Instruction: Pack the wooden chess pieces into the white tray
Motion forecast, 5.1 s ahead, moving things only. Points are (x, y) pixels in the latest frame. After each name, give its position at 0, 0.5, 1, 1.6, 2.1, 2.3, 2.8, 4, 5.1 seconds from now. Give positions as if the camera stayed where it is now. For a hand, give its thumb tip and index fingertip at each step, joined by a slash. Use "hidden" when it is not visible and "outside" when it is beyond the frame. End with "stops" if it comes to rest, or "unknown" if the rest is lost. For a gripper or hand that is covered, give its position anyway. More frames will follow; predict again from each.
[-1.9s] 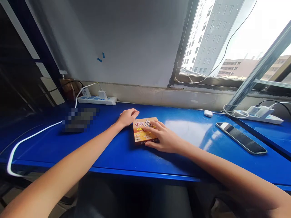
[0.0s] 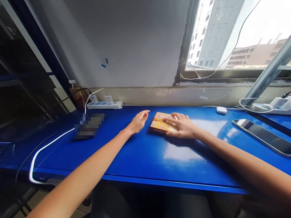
orange printed box lid: (164, 123) (167, 127) (168, 128) (175, 111) (188, 114) stops
white tray of chess pieces: hidden hidden hidden (170, 132) (170, 131) (170, 131) (170, 131) (169, 132) (170, 143)
left hand: (149, 113)/(152, 112) (158, 143)/(160, 118) (158, 145)/(161, 121) (161, 134)/(158, 106) (160, 148)/(162, 113) (159, 148)/(161, 113) (160, 148)/(162, 114) (158, 149)/(161, 116) unknown
right hand: (167, 138)/(164, 121) (172, 141)/(164, 122) (174, 146)/(165, 124) (182, 125)/(177, 109) (186, 124)/(187, 109) (182, 137)/(177, 113) (183, 149)/(174, 115) (181, 152)/(175, 117) (189, 165)/(175, 123)

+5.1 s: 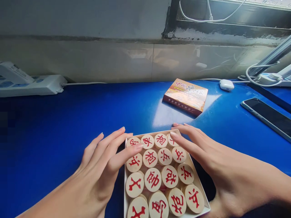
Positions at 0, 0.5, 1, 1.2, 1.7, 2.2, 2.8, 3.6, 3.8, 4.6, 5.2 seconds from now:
round wooden chess piece: (179, 154) (179, 154) (179, 154) (179, 154) (180, 153) (198, 138) (183, 119) (172, 105) (172, 105) hidden hidden
round wooden chess piece: (173, 139) (173, 139) (173, 139) (173, 139) (173, 139) (173, 139) (173, 139) (173, 139) (173, 139) (175, 142) (174, 130)
right hand: outside/(172, 135) (199, 187)/(178, 146) (191, 163)/(178, 156) (192, 162)/(174, 154) (189, 166)/(174, 158) (200, 149)/(194, 137) (205, 91)/(194, 76) (176, 117)/(167, 104) (175, 118)/(170, 109) (176, 152)/(168, 139) (179, 142)/(165, 130)

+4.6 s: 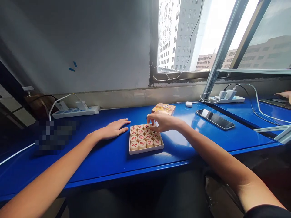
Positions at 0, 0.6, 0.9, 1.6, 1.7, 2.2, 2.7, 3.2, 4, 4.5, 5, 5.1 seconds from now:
round wooden chess piece: (152, 125) (152, 121) (152, 122) (152, 122) (152, 122) (155, 121) (158, 122) stops
round wooden chess piece: (146, 127) (146, 127) (146, 127) (146, 127) (146, 127) (146, 127) (146, 127) (146, 127) (146, 127) (147, 126) (154, 120) (155, 120)
right hand: (152, 128)/(149, 124) (154, 126)/(148, 121) (153, 124)/(149, 122) (152, 126)/(149, 121) (152, 125)/(150, 122) (155, 124)/(151, 118) (161, 116)/(155, 109) (154, 122)/(151, 116) (150, 129)/(144, 127) (152, 130)/(146, 127) (155, 125)/(152, 121) (155, 124)/(152, 120)

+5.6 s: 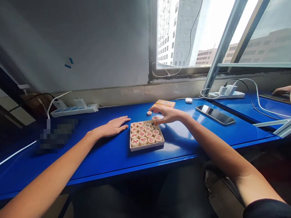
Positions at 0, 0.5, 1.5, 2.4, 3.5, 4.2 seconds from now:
round wooden chess piece: (155, 118) (144, 118) stops
round wooden chess piece: (148, 128) (148, 128) (148, 128) (147, 127) (153, 118) (151, 118)
right hand: (155, 124)/(149, 112) (165, 115)/(158, 103) (155, 119)/(145, 116) (146, 130)/(145, 125) (153, 118)/(152, 121) (156, 112)/(155, 115)

